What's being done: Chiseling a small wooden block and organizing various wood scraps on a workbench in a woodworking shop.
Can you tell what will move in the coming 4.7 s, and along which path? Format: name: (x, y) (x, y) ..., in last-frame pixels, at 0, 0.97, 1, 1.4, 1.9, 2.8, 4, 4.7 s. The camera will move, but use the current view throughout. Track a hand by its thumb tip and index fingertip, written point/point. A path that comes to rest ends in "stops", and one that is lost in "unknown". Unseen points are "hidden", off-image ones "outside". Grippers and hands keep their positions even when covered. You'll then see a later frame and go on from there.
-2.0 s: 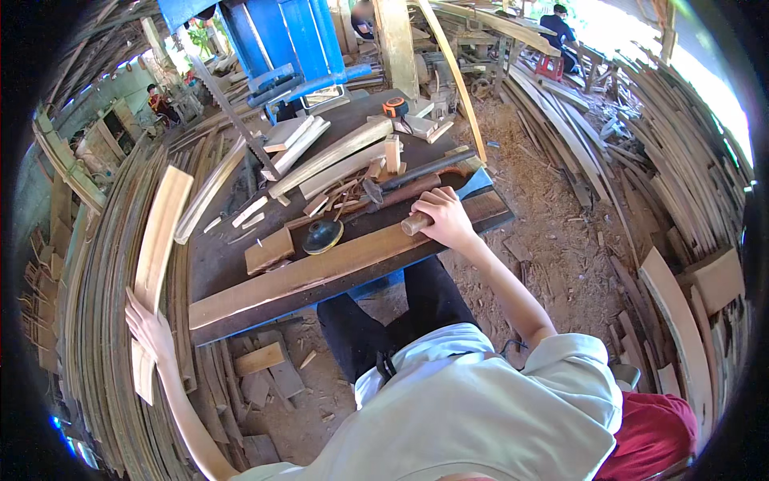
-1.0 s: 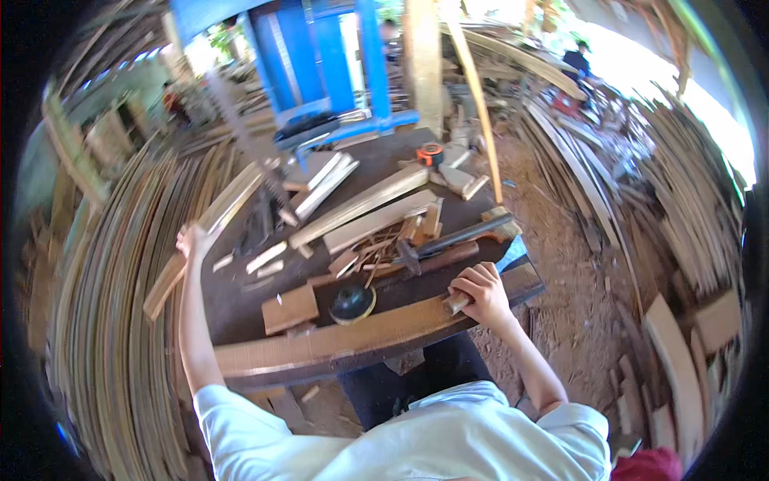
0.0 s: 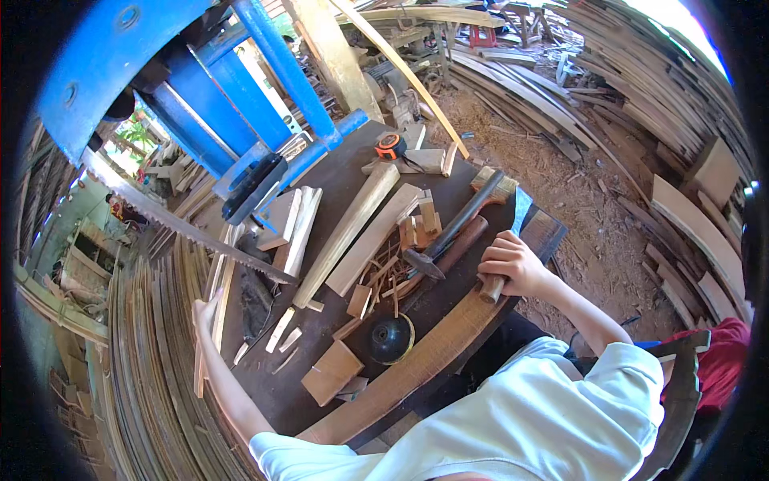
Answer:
thick tapered wooden stick: (348, 231) (348, 231) (348, 231) (348, 231) (348, 231) (348, 231) (340, 320) (193, 334)
left hand: (221, 294)/(211, 309) (225, 280)/(205, 289) (223, 279)/(205, 288) (226, 289)/(202, 294) (231, 286)/(200, 290) (253, 312)/(247, 308) (354, 326)/(309, 318) (204, 333)/(185, 340)

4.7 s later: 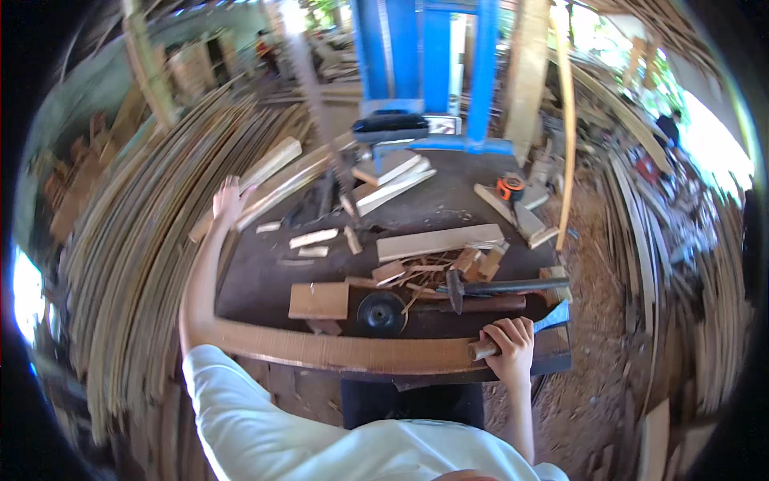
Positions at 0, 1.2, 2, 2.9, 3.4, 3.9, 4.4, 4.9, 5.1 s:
thick tapered wooden stick: (249, 180) (276, 178) (261, 192) stops
dark gray cloth: (315, 201) (315, 201) (278, 213) (278, 266) stops
stack of pale wood offcuts with square board: (389, 178) (389, 178) (389, 178) (394, 174) (374, 173) (361, 178) (357, 182) (344, 171) (324, 167)
left hand: (256, 187)/(237, 179) (323, 163)/(307, 145) (260, 189)/(273, 187) (381, 204)/(368, 193) (344, 192)/(347, 175) (323, 192)/(320, 166) (317, 213)/(315, 175) (326, 213)/(311, 182) (311, 212)/(296, 183)

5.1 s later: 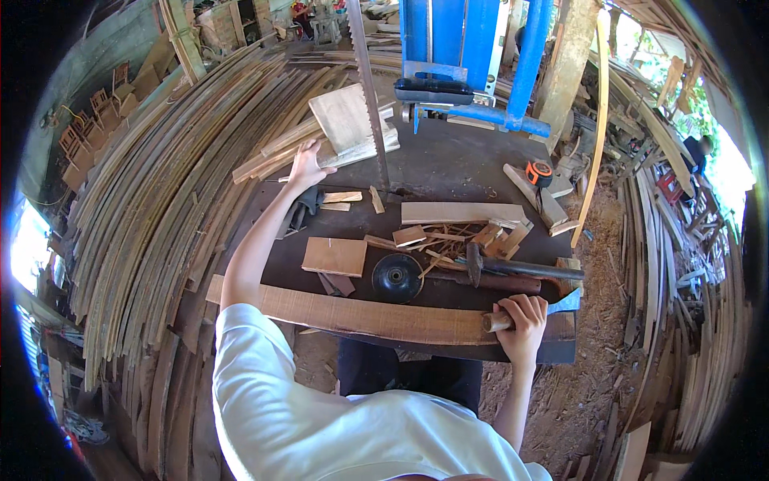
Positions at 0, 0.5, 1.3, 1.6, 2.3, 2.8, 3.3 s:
stack of pale wood offcuts with square board: (352, 127) (331, 126) stops
wide chisel with wooden handle: (535, 313) (533, 311) (533, 314) (532, 312) (513, 315) stops
orange tape measure: (538, 173) (538, 173) (538, 173) (538, 173) (538, 173) (534, 168) (563, 210)
left hand: (334, 171)/(321, 141) (316, 171)/(301, 143) (316, 170)/(304, 138) (319, 179)/(310, 147) (368, 279)/(354, 244) (365, 283)/(358, 253) (362, 281)/(359, 258)
right hand: (497, 307)/(505, 304) (497, 306)/(504, 303) (499, 307)/(504, 304) (496, 307)/(503, 304) (457, 344)/(472, 309) (524, 171)/(542, 158) (550, 218)/(558, 203)

